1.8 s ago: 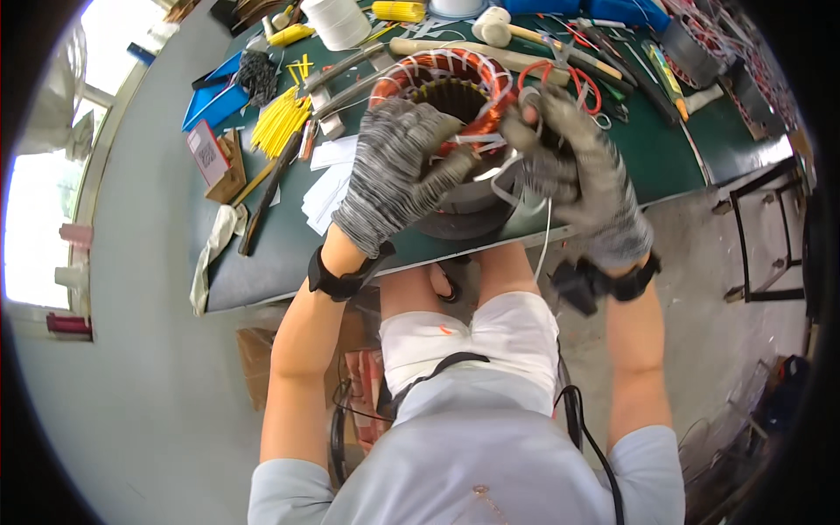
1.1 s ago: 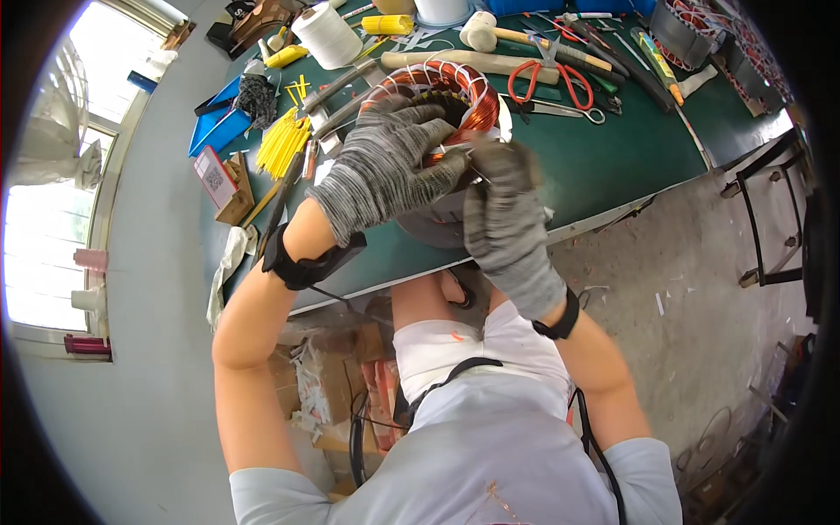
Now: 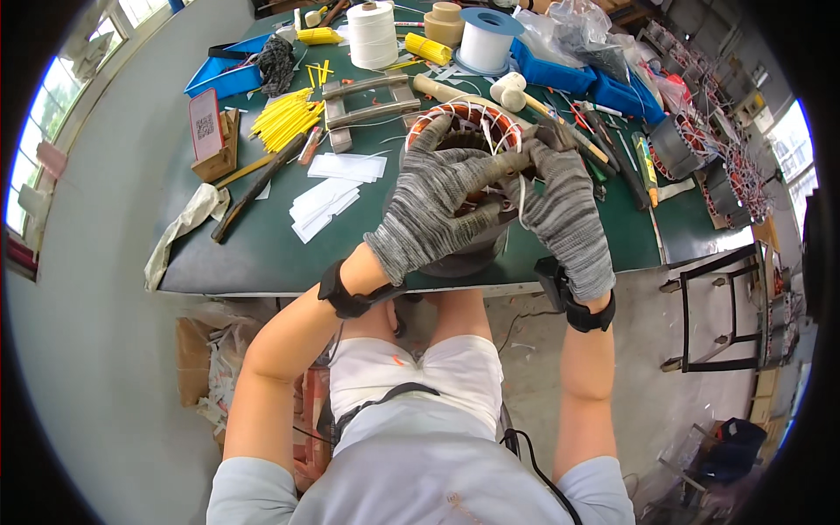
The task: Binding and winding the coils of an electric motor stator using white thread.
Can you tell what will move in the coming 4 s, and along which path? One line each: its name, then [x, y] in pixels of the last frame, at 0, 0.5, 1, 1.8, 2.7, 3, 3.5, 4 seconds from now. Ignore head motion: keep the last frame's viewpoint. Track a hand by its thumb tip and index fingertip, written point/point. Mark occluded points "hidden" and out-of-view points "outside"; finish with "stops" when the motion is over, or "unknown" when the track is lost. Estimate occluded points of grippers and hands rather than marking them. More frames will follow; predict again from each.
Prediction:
white binding thread: [521, 194] [527, 230] [540, 255] [493, 189] [582, 193] [532, 171] [527, 165] [528, 135]
left hand: [490, 203]/[521, 152] [499, 203]/[495, 145] [489, 206]/[491, 171] [475, 206]/[481, 162] [479, 206]/[497, 149] [483, 208]/[493, 157] [486, 210]/[488, 164] [497, 202]/[491, 178]
right hand: [499, 176]/[518, 148] [567, 126]/[562, 115] [616, 315]/[605, 313] [506, 217]/[506, 206] [718, 229]/[711, 198] [596, 202]/[580, 188] [544, 187]/[546, 183] [535, 95]/[534, 100]

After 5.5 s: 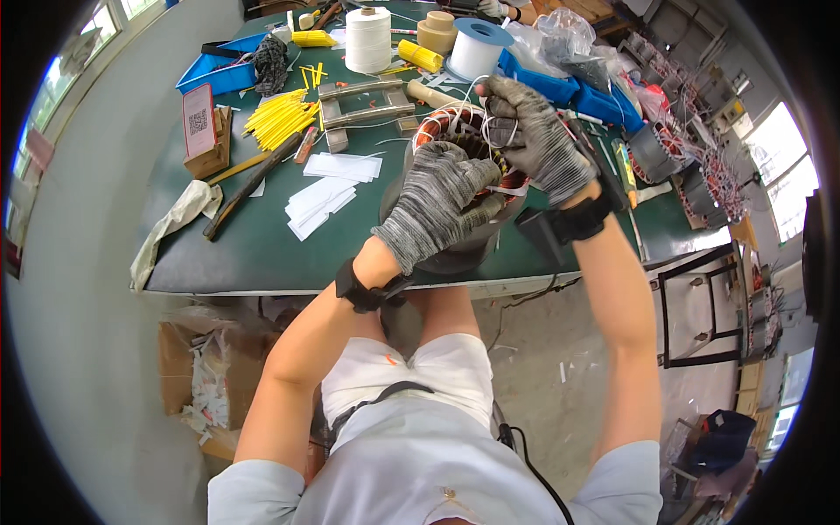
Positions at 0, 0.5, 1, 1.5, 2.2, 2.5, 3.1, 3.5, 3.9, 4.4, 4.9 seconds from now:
white binding thread: [483, 118] [598, 174] [485, 213] [517, 217] [513, 221] [554, 225] [509, 216] [505, 188] [470, 244] [465, 264] [523, 213]
left hand: [495, 205]/[492, 179] [480, 201]/[484, 178] [472, 198]/[473, 180] [486, 198]/[486, 178] [491, 201]/[493, 178] [490, 206]/[496, 180] [481, 199]/[491, 166] [477, 197]/[486, 166] [470, 193]/[474, 174] [482, 202]/[467, 165] [457, 197]/[452, 178]
right hand: [491, 99]/[478, 95] [691, 197]/[690, 185] [497, 216]/[505, 191] [550, 220]/[558, 188] [527, 238]/[529, 212] [665, 313]/[665, 279] [506, 227]/[509, 217] [526, 195]/[512, 177] [543, 183]/[531, 189] [524, 235]/[505, 240] [566, 173]/[558, 160]

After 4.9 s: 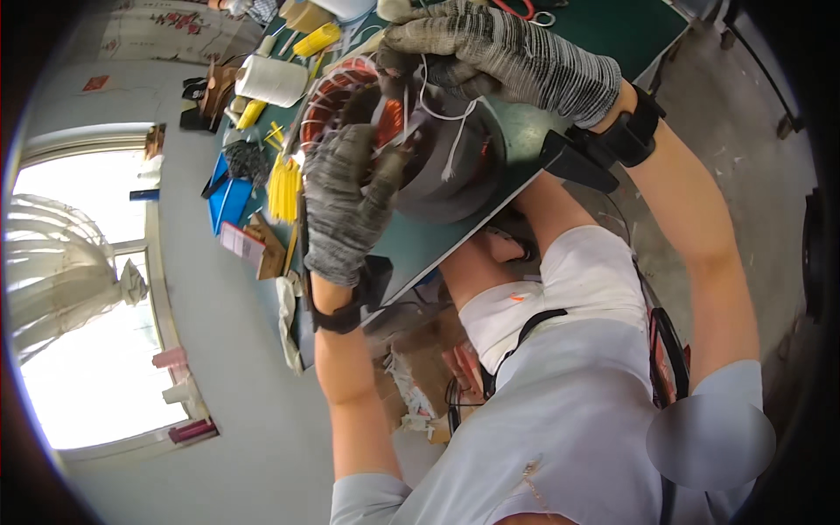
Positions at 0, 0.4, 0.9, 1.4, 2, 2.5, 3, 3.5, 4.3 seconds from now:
white binding thread: [457, 125] [456, 151] [445, 144] [404, 73] [471, 174] [471, 158] [444, 129] [463, 159] [487, 195]
thin metal lacing needle: hidden [439, 140] hidden hidden hidden [441, 60] hidden hidden [473, 112]
left hand: [406, 156]/[389, 142] [419, 146]/[400, 116] [412, 129]/[326, 84] [426, 141]/[397, 113] [409, 170]/[385, 135] [412, 162]/[390, 121] [428, 161]/[405, 119] [425, 142]/[401, 112] [430, 148]/[396, 120]
right hand: [458, 32]/[431, 34] [483, 144]/[447, 112] [396, 40]/[355, 20] [471, 134]/[437, 123] [552, 185]/[541, 187] [477, 96]/[454, 79] [449, 110]/[423, 89] [484, 150]/[470, 140] [466, 95]/[469, 139]

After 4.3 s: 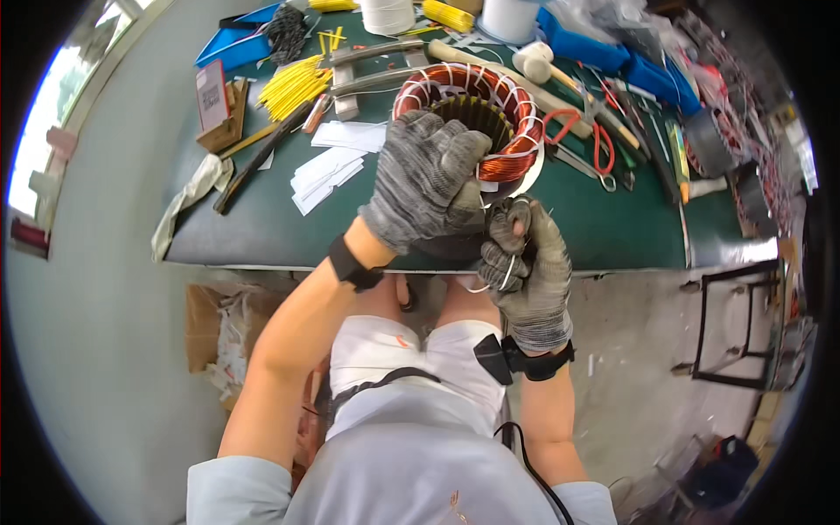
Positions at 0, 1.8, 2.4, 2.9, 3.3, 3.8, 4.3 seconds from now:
white binding thread: [499, 273] [514, 243] [505, 208] [509, 206] [527, 173] [520, 185] [522, 207]
left hand: [475, 195]/[482, 154] [461, 190]/[471, 156] [464, 183]/[491, 135] [474, 180]/[488, 66] [483, 187]/[489, 153] [482, 192]/[491, 153] [479, 185]/[497, 147]
right hand: [552, 198]/[524, 225] [598, 262]/[594, 237] [518, 219]/[526, 175] [514, 110]/[500, 93] [544, 194]/[546, 174] [530, 224]/[535, 207] [536, 249]/[531, 227]

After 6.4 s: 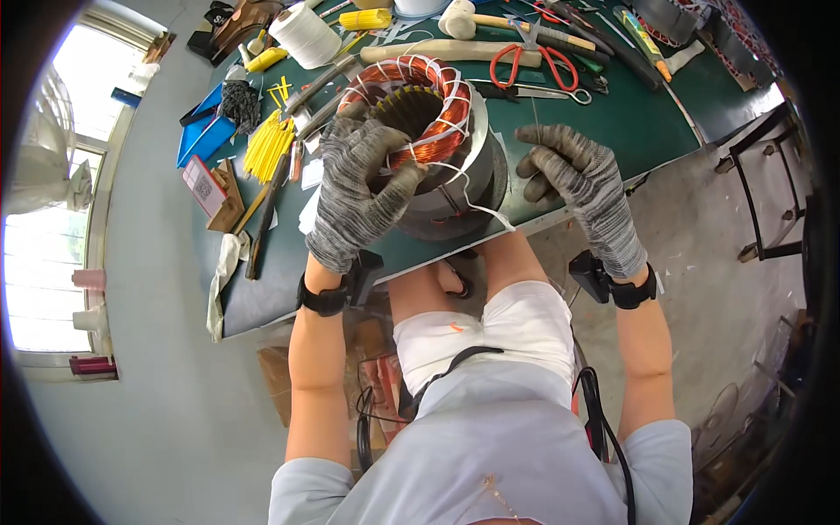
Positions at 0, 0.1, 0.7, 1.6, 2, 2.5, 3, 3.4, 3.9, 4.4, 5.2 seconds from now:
white binding thread: [467, 197] [467, 197] [467, 197] [472, 189] [470, 209] [448, 219] [445, 223] [413, 231] [393, 237] [400, 247] [402, 244]
short metal needle tool: hidden hidden hidden hidden hidden hidden hidden [466, 253] [452, 260] [469, 274] [483, 278]
left hand: [415, 169]/[407, 148] [414, 170]/[406, 149] [418, 172]/[407, 154] [415, 167]/[403, 148] [517, 257]/[512, 224] [584, 205]/[581, 162] [563, 254]/[572, 237] [448, 255]/[441, 230] [461, 276]/[445, 256] [453, 289]/[455, 272] [470, 292]/[466, 278]
right hand: [541, 151]/[524, 136] [544, 148]/[529, 137] [549, 132]/[546, 129] [622, 163]/[596, 170] [540, 251]/[533, 258] [552, 224]/[558, 237] [563, 196]/[555, 196] [492, 243]/[478, 178] [462, 268]/[469, 240] [478, 283]/[477, 262] [476, 292]/[477, 269]

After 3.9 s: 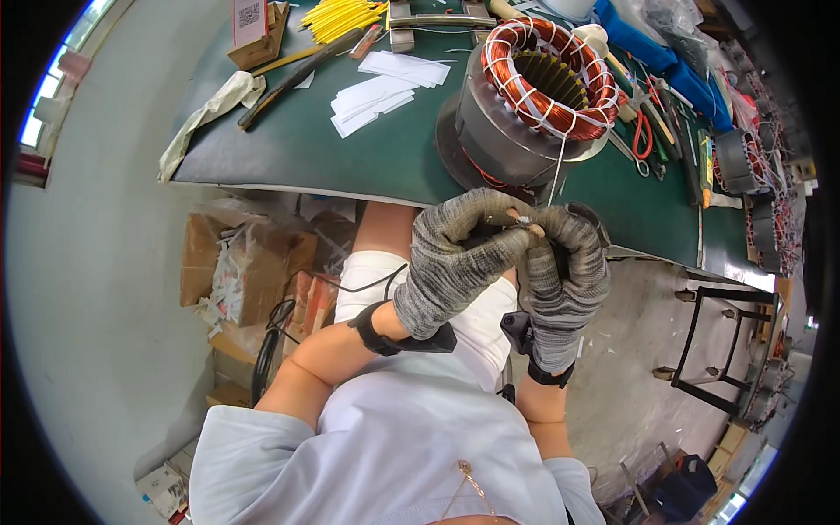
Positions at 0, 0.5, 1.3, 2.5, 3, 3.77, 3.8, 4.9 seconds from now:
white binding thread: [558, 171] [562, 184] [571, 184] [574, 191] [570, 190] [582, 186] [582, 183] [583, 158]
short metal needle tool: [522, 223] [530, 246] [538, 255] [542, 254] [542, 261] hidden hidden hidden
left hand: [522, 243]/[519, 216] [505, 250]/[519, 236] [515, 262]/[526, 247] [511, 261]/[519, 245] [521, 268]/[532, 246] [526, 272]/[535, 254] [526, 271]/[535, 252] [540, 137]/[555, 106]
right hand: [522, 235]/[544, 215] [529, 257]/[541, 239] [529, 265]/[539, 244] [543, 263]/[559, 253] [539, 265]/[551, 250] [530, 255]/[552, 249] [534, 257]/[555, 250] [591, 180]/[581, 181]

